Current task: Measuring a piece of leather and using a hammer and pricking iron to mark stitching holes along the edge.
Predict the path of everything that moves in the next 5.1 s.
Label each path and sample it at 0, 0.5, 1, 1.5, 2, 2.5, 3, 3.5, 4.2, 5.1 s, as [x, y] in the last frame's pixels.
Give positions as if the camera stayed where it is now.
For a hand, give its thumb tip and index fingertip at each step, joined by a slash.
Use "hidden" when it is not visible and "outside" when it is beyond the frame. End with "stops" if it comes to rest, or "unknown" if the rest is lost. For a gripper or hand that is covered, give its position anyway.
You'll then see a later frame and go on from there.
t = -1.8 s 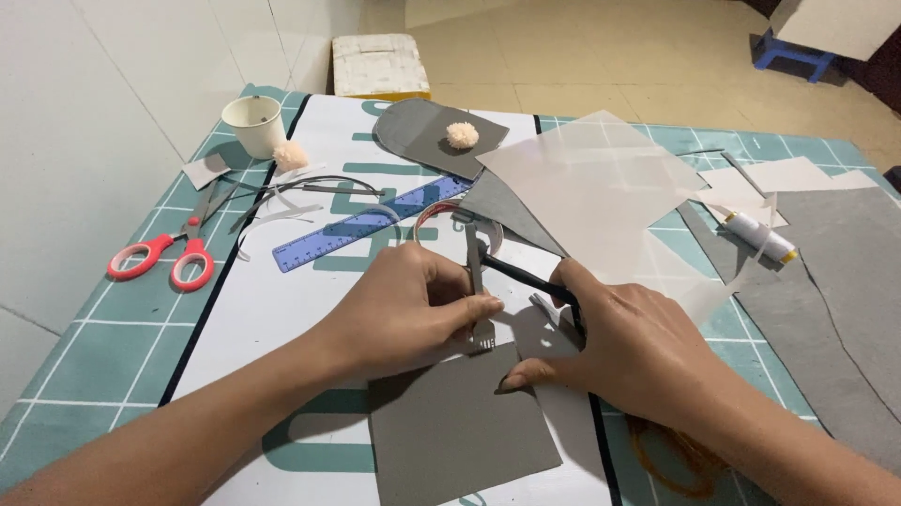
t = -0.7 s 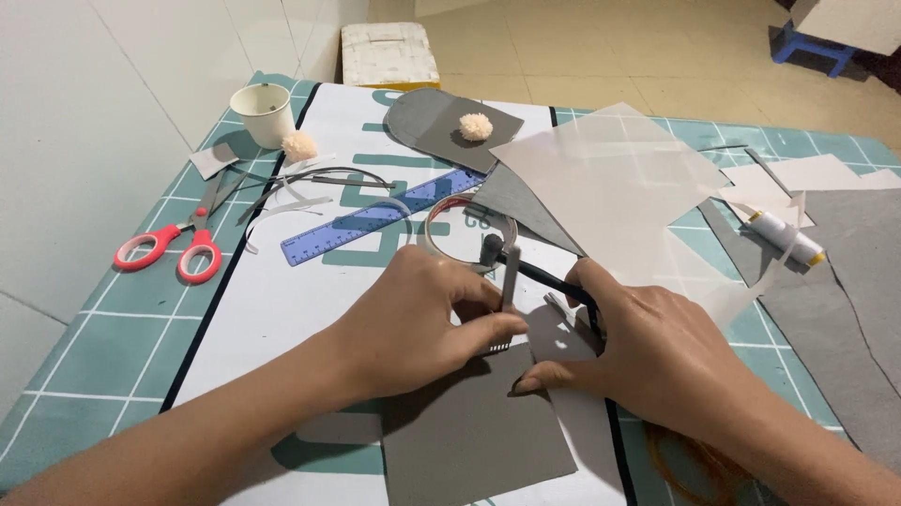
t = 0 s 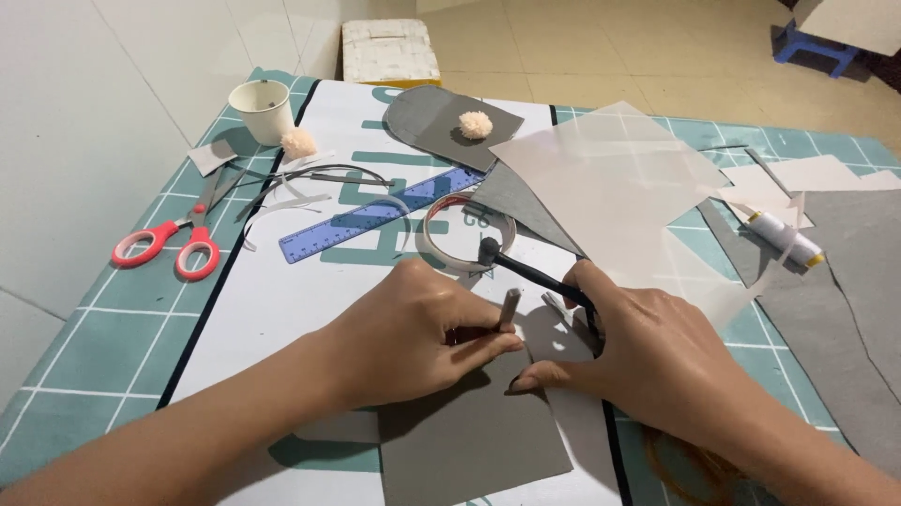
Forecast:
small black hammer: [539, 278] [617, 178] [588, 247] [535, 291] [534, 286] [533, 287] [535, 289] [544, 286] [699, 155] [570, 236]
metal pricking iron: [507, 318] [502, 309] [499, 300] [481, 286] [485, 286] [486, 285] [492, 287] [500, 295] [508, 301] [507, 301]
left hand: [516, 345]/[487, 351] [515, 341]/[490, 344] [516, 333]/[504, 339] [511, 308]/[491, 336] [513, 309]/[496, 334] [514, 309]/[494, 338] [517, 311]/[488, 345] [523, 329]/[511, 328] [522, 338]/[484, 339] [521, 336]/[498, 341]
right hand: [513, 384]/[569, 303] [684, 242]/[638, 219] [618, 296]/[615, 284] [521, 396]/[577, 314] [519, 397]/[578, 324] [521, 398]/[577, 321] [519, 398]/[580, 328] [556, 336]/[586, 330] [738, 231]/[716, 210] [622, 281]/[606, 254]

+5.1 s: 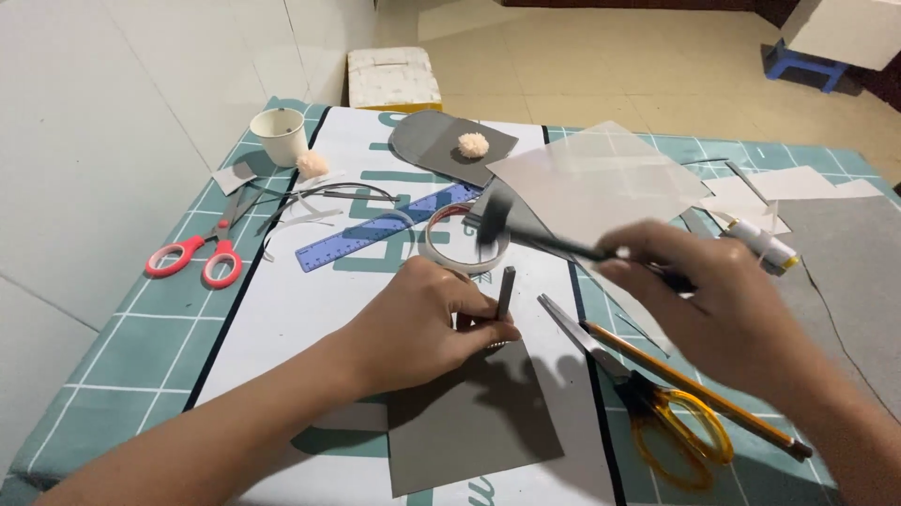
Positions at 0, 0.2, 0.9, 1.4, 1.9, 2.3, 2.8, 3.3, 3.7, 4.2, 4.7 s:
small black hammer: [560, 245] [517, 275] [532, 295] [531, 297] [536, 300] [537, 298] [537, 296] [613, 238] [676, 212] [591, 258] [611, 246]
metal pricking iron: [504, 304] [500, 297] [486, 285] [483, 289] [500, 300] [501, 308] stops
rectangular grey leather piece: [472, 416] [486, 411] [481, 417] [485, 417] stops
left hand: [518, 335]/[497, 341] [521, 327]/[515, 334] [508, 306]/[483, 334] [506, 307]/[481, 340] [516, 326]/[493, 335] [515, 338]/[489, 347] [515, 343]/[497, 345] [511, 345]/[484, 348] [511, 345]/[473, 354] [515, 345]/[486, 347] [514, 342]/[474, 349]
right hand: [607, 284]/[593, 261] [558, 318]/[532, 272] [519, 395]/[510, 324] [520, 396]/[509, 323] [522, 394]/[517, 317] [523, 395]/[526, 311] [522, 395]/[525, 309] [671, 253]/[642, 238] [705, 255]/[664, 246] [687, 252]/[654, 237] [676, 266]/[650, 245]

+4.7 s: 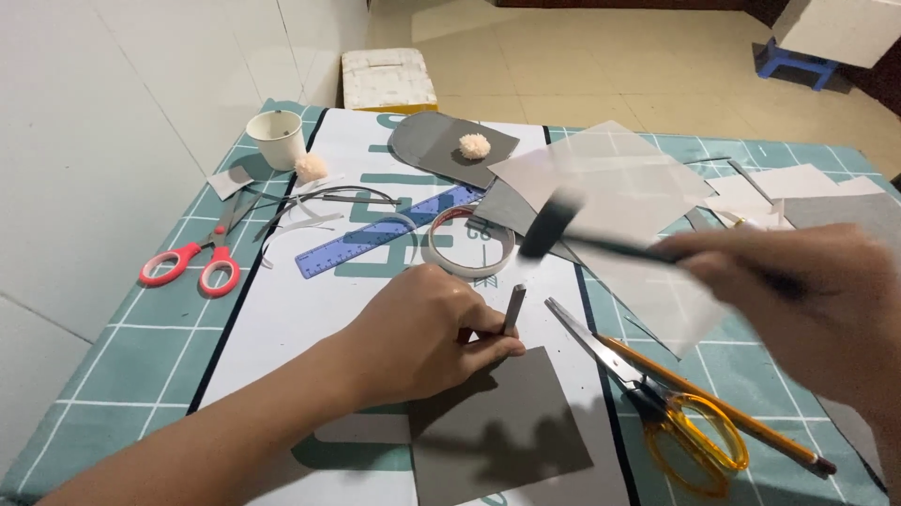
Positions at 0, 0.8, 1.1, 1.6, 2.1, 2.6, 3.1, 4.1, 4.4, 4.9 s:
small black hammer: [619, 247] [546, 293] [546, 295] [546, 295] [546, 295] [702, 153] [645, 228] [637, 228] [654, 225] [591, 300]
metal pricking iron: [511, 315] [497, 282] [495, 293] [494, 295] [509, 313] [511, 319] [509, 318] [513, 318] [513, 321] [507, 334]
rectangular grey leather piece: [497, 430] [515, 424] stops
left hand: [520, 348]/[479, 355] [527, 307]/[519, 320] [519, 310]/[501, 343] [516, 317]/[486, 350] [524, 344]/[513, 348] [521, 351]/[489, 359] [520, 353]/[475, 363] [523, 352]/[482, 363] stops
right hand: [688, 268]/[659, 246] [545, 393]/[531, 346] [544, 395]/[528, 343] [545, 396]/[527, 342] [555, 384]/[525, 321] [741, 233]/[689, 235] [717, 258]/[675, 249] [721, 259]/[679, 243] [724, 250]/[687, 238] [689, 275]/[653, 267]

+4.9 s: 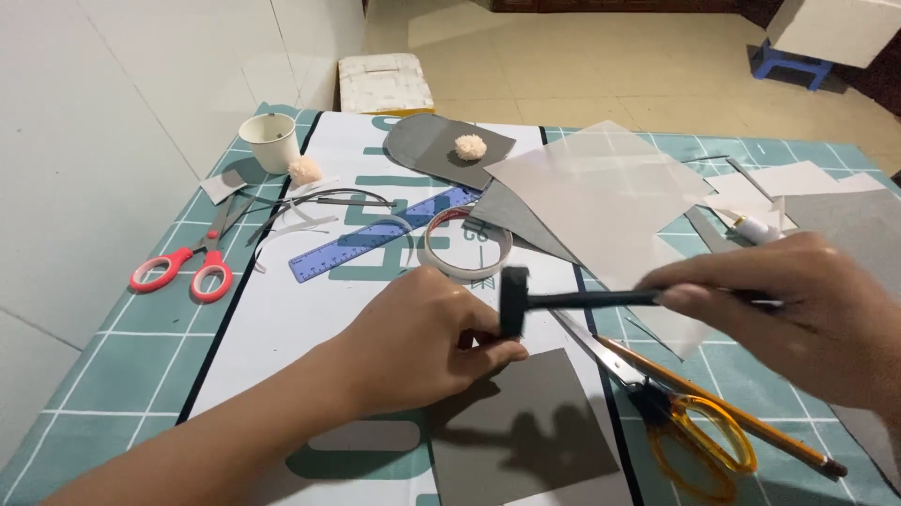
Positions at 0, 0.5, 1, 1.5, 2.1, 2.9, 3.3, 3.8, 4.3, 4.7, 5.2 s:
small black hammer: [591, 299] [530, 288] [529, 296] [528, 297] [528, 297] [525, 296] [526, 297] [537, 299] [538, 299] [525, 297] [532, 291]
metal pricking iron: [507, 336] [511, 307] [495, 302] [495, 301] [494, 302] [525, 344] [510, 331] [516, 322] [516, 321] [523, 327] [520, 328]
rectangular grey leather piece: [520, 432] [540, 436] [536, 431] [535, 430] [537, 428] [542, 429] stops
left hand: [524, 354]/[483, 365] [540, 338]/[539, 342] [523, 318]/[489, 359] [519, 325]/[489, 360] [520, 325]/[491, 359] [529, 365]/[505, 375] [524, 366]/[479, 376] [532, 356]/[500, 365] [530, 355]/[495, 365] [529, 365]/[467, 373] [522, 362]/[471, 371]
right hand: [691, 273]/[654, 265] [545, 367]/[535, 309] [544, 388]/[545, 341] [545, 388]/[546, 344] [543, 387]/[546, 342] [546, 390]/[542, 344] [546, 392]/[546, 345] [547, 390]/[548, 346] [547, 390]/[547, 347] [549, 391]/[545, 347] [561, 370]/[545, 301]

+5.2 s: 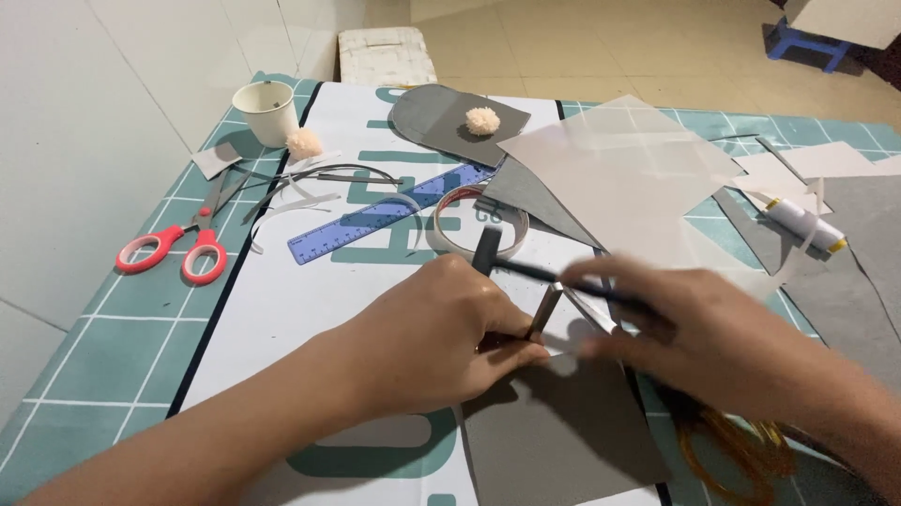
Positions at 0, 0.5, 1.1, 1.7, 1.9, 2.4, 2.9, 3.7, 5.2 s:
small black hammer: [552, 277] [665, 230] [681, 211] [706, 197] [738, 174] [674, 230] [630, 250] [543, 296] [545, 306]
metal pricking iron: [542, 318] [539, 319] [538, 318] [540, 315] [541, 317] [539, 317] [538, 318] [511, 282] [519, 306]
left hand: [544, 354]/[488, 363] [547, 364]/[514, 371] [546, 363]/[527, 365] [547, 364]/[526, 365] [546, 362]/[517, 367] [548, 362]/[515, 369] [548, 362]/[527, 365] [544, 308]/[520, 340] [538, 348]/[519, 351]
right hand: [583, 363]/[565, 288] [739, 264]/[702, 251] [764, 257]/[723, 235] [783, 244]/[745, 224] [788, 237]/[744, 216] [769, 243]/[727, 226] [753, 251]/[715, 226] [564, 370]/[554, 336] [581, 404]/[538, 344]

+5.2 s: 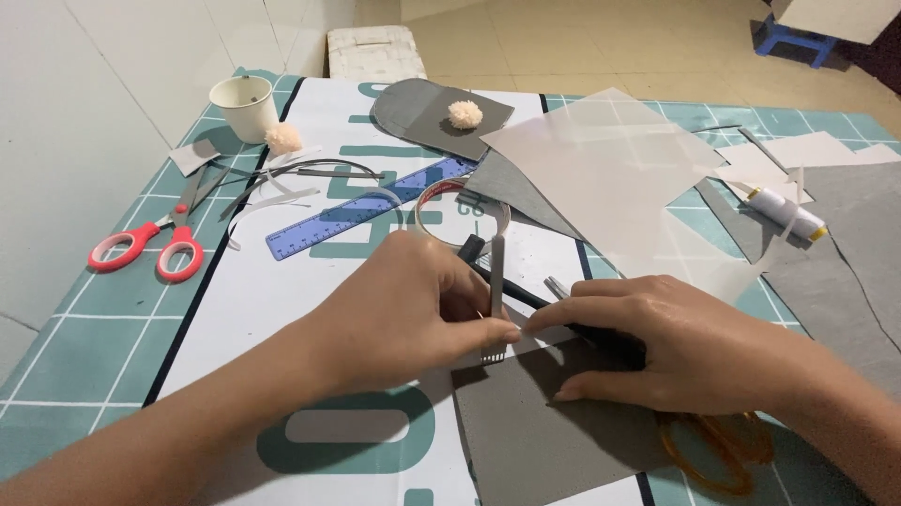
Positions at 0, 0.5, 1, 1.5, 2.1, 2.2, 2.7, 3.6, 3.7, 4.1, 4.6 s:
small black hammer: [524, 295] [528, 297] [542, 253] [665, 174] [650, 188] [829, 67] [716, 143] [636, 204] [615, 235] [671, 153] [519, 281]
metal pricking iron: [496, 295] [507, 307] [505, 312] [505, 311] [501, 308] [504, 310] [503, 308] [504, 309] [504, 309] [505, 306] [503, 295]
left hand: [515, 337]/[497, 340] [520, 350]/[492, 357] [518, 353]/[460, 361] [519, 355]/[489, 362] [520, 355]/[483, 365] [521, 356]/[476, 364] [520, 353]/[478, 360] [522, 355]/[481, 363] [523, 355]/[471, 366] [522, 352]/[476, 363] [523, 336]/[475, 358]
right hand: [560, 393]/[518, 335] [563, 392]/[520, 338] [616, 272]/[574, 224] [774, 195]/[717, 174] [781, 199]/[724, 186] [878, 162]/[800, 137] [790, 187]/[733, 172] [745, 210]/[692, 199] [736, 221]/[683, 208] [761, 205]/[704, 195] [561, 318]/[517, 304]

